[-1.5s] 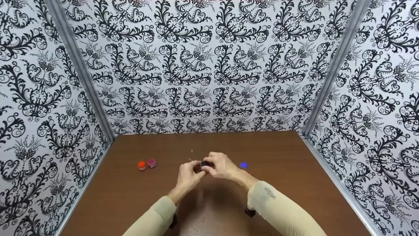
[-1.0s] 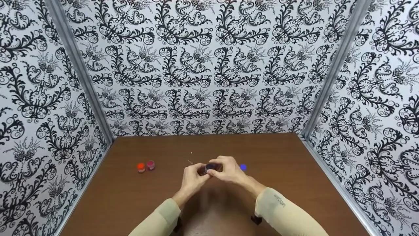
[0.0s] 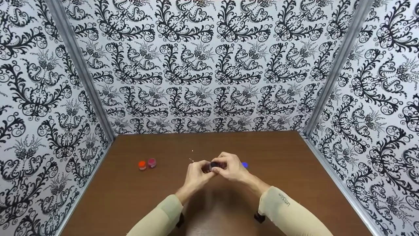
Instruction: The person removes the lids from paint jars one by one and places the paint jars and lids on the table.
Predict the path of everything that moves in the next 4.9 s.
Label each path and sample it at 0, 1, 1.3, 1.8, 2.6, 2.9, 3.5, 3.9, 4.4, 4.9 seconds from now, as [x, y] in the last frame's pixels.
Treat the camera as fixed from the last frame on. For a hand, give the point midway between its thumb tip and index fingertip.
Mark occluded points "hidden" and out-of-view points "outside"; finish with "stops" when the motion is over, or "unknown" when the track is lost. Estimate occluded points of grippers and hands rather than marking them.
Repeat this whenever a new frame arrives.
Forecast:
black paint jar: [209, 168] [212, 167] [213, 167] [215, 168] [216, 167] [216, 168] [218, 168] stops
black jar lid: [214, 165] [217, 163] [218, 164] [220, 165] [221, 163] stops
left hand: [216, 171] [220, 170] [221, 170] [223, 171] [222, 170] [224, 170] stops
right hand: [213, 168] [218, 167] [218, 167] [220, 169] [221, 168] [221, 169] [222, 167] stops

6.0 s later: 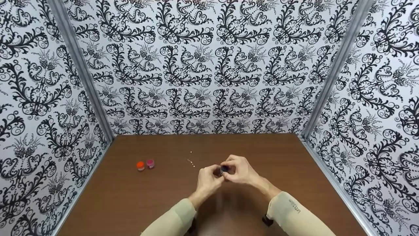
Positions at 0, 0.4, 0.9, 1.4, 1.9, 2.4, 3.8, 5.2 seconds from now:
black paint jar: [220, 172] [220, 171] [224, 171] [228, 175] [228, 181] [227, 185] stops
black jar lid: [225, 168] [225, 167] [230, 164] [238, 166] [244, 172] [248, 179] [249, 184] [247, 186]
left hand: [226, 175] [225, 174] [230, 174] [232, 178] [231, 185] [230, 188] [229, 190] [206, 178]
right hand: [224, 172] [224, 170] [230, 166] [237, 168] [243, 175] [247, 184] [248, 189] [225, 171]

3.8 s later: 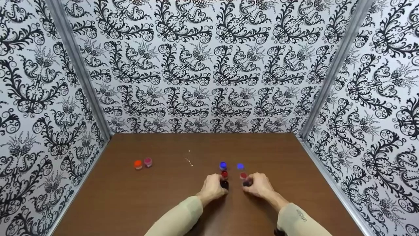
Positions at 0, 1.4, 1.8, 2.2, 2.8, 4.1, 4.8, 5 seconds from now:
left hand: [227, 189] [204, 177] [195, 172] [184, 170] [165, 166] [134, 167] [138, 170] [138, 168]
right hand: [245, 188] [223, 170] [217, 168] [211, 169] [201, 171] [180, 175] stops

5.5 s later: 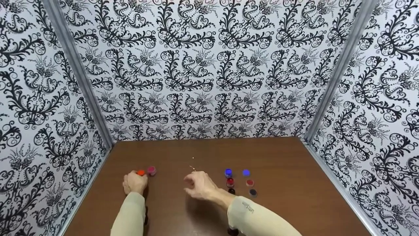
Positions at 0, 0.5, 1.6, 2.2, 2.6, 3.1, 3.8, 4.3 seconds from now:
orange paint jar: [141, 175] [141, 176] [158, 169] [175, 171] [187, 173] [199, 175] [204, 176] [209, 176]
orange jar lid: [141, 172] [141, 173] [159, 165] [177, 167] [189, 168] [203, 172] [208, 172] [214, 173]
left hand: [143, 177] [143, 179] [162, 169] [180, 170] [192, 173] [203, 177] [210, 178] [218, 180]
right hand: [186, 187] [186, 188] [196, 178] [199, 177] [201, 175] [202, 175] [207, 176] [212, 177]

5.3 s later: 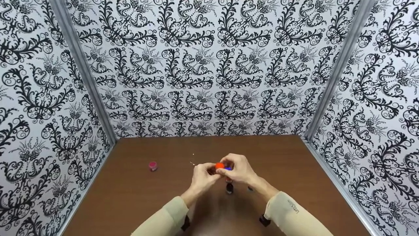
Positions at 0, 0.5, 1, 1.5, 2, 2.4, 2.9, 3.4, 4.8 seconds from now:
left hand: [223, 172] [227, 174] [225, 171] [227, 172] [230, 177] [229, 173] [230, 175] [231, 177] [228, 173]

